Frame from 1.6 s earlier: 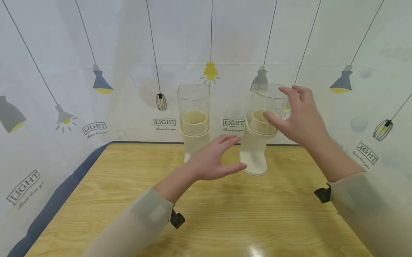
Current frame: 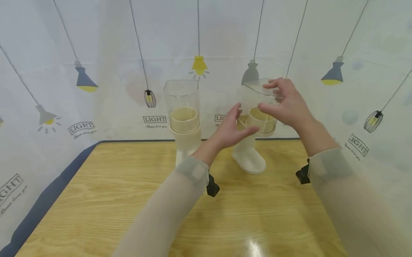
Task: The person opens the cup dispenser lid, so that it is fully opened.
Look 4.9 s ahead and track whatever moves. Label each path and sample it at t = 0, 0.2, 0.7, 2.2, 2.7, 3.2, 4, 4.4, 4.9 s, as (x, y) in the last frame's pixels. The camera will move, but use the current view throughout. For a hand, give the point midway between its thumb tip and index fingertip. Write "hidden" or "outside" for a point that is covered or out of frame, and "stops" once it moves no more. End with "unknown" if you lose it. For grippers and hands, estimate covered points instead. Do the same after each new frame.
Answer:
clear plastic dispenser lid: (261, 104) (262, 104) (262, 105) (258, 105) (259, 105) (261, 104) (291, 87) (307, 92) (323, 123)
left hand: (247, 115) (250, 115) (256, 119) (253, 122) (253, 122) (253, 121) (245, 122) stops
right hand: (260, 99) (262, 99) (262, 98) (253, 90) (255, 90) (260, 88) (290, 69) (309, 74) (324, 105)

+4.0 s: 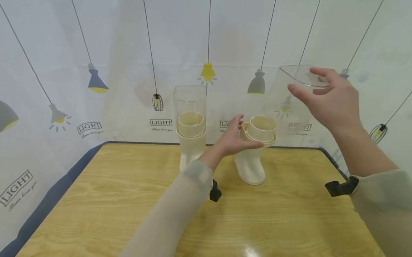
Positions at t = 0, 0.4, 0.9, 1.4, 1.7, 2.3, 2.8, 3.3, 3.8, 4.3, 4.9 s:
clear plastic dispenser lid: (299, 96) (315, 103) (329, 133) (321, 153) (316, 156) stops
left hand: (251, 129) (251, 131) (252, 130) (252, 129) (252, 129) (252, 130) (252, 129) (248, 130) (244, 141) (223, 146) (189, 142)
right hand: (297, 79) (316, 85) (330, 115) (324, 138) (320, 142) (316, 141) (317, 141) (317, 142) (324, 139) (311, 128) (263, 131)

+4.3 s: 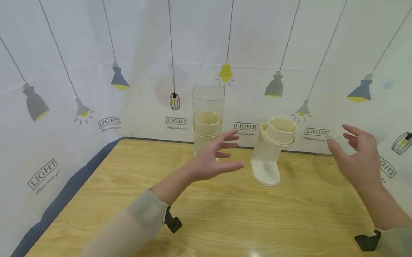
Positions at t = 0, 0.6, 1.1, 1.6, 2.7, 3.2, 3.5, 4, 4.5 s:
left hand: (240, 146) (206, 140) (189, 130) (188, 122) (205, 116) (207, 122) (208, 126) (210, 128) (212, 128)
right hand: (331, 133) (282, 133) (253, 124) (228, 111) (213, 107) stops

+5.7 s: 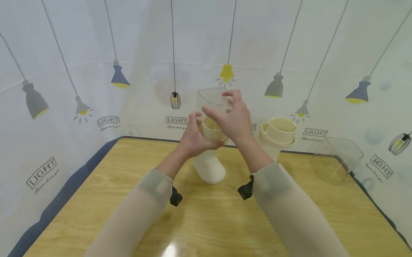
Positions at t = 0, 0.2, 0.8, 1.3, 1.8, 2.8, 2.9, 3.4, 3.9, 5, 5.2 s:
clear plastic dispenser lid: (214, 113) (213, 113) (213, 112) (216, 112) (222, 107) (268, 98) (273, 100) (301, 100) (341, 110) (355, 178) (355, 182)
right hand: (213, 102) (211, 102) (211, 100) (216, 97) (223, 93) (267, 87) (272, 88) (301, 89) (343, 102) (356, 161) (355, 167)

